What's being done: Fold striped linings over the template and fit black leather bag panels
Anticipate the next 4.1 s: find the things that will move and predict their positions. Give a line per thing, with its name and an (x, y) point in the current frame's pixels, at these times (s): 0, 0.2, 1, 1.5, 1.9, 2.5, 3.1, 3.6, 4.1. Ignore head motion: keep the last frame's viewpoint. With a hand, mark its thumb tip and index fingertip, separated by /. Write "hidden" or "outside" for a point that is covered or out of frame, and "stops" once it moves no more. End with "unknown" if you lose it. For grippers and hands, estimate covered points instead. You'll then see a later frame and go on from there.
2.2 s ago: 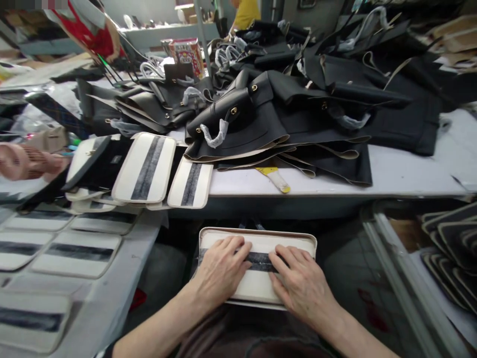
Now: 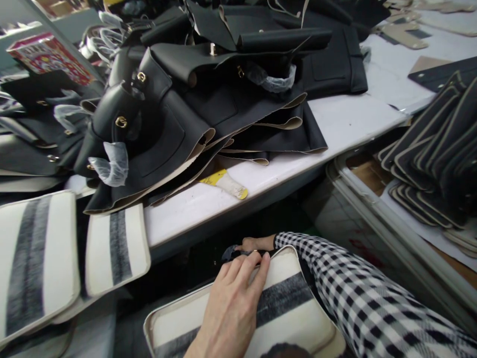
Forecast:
black leather bag with white striped base: (242, 313) (244, 314) (242, 334) (236, 342) (239, 338) (227, 352) outside (229, 349) (235, 334)
left hand: (251, 282)/(269, 258) (253, 283)/(270, 259) (259, 292)/(272, 271) (201, 300)/(207, 286) (207, 304)/(204, 291) (165, 331)/(171, 312) (141, 349)/(161, 317) (159, 326)/(165, 312) (162, 324)/(174, 299)

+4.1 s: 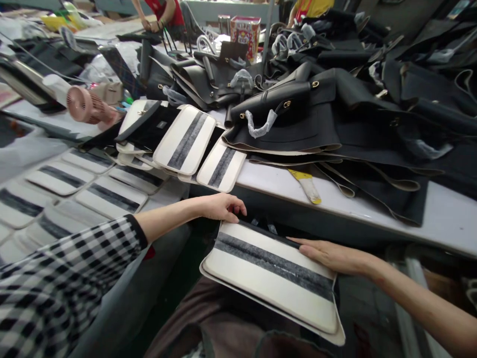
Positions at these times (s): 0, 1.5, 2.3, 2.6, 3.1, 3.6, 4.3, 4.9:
left hand: (238, 223)/(244, 219) (305, 324)/(291, 318) (303, 311)/(290, 311) (305, 314)/(293, 315) (301, 312)/(292, 312) (277, 312)/(274, 298) (248, 291)/(242, 293) (215, 278)/(213, 278)

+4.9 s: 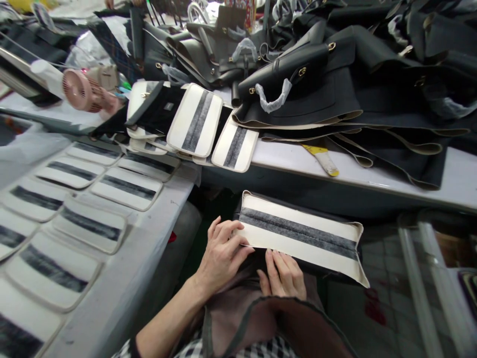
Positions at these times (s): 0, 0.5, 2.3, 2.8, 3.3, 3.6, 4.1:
black leather bag with white striped base: (298, 235) (298, 233) (304, 245) (308, 248) (304, 243) (309, 241) (309, 239)
yellow scraper tool: (321, 159) (321, 159) hidden hidden hidden (379, 325) (358, 313)
left hand: (248, 246)/(246, 246) (240, 244)/(236, 241) (421, 308)/(405, 285) (428, 306)/(367, 279) (403, 301)/(369, 282) (365, 278)/(369, 284) (364, 272)/(378, 278)
right hand: (263, 269)/(268, 253) (247, 263)/(247, 248) unknown

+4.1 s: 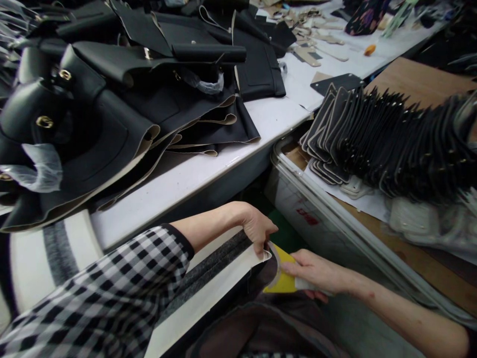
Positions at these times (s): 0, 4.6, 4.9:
yellow scraper tool: (287, 275) hidden (258, 224)
left hand: (258, 258)/(278, 234) (232, 223)/(234, 224) (234, 224)/(228, 206)

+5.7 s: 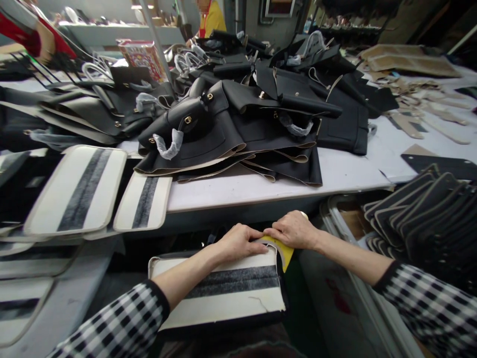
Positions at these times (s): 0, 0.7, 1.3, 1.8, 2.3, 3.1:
black leather bag with white striped base: (224, 283) (222, 283) (216, 287) (220, 280) (190, 287) (185, 288)
yellow scraper tool: (283, 247) (282, 256) (272, 246) (187, 245) (164, 248) (172, 251)
left hand: (269, 251)/(267, 250) (270, 250)/(260, 254) (210, 224)/(215, 225) (169, 250)/(181, 254) (142, 275)/(140, 257) (143, 274)/(156, 267)
right hand: (266, 231)/(281, 236) (266, 235)/(277, 245) (261, 230)/(268, 237) (169, 234)/(193, 238) (134, 248)/(165, 238) (139, 259)/(171, 244)

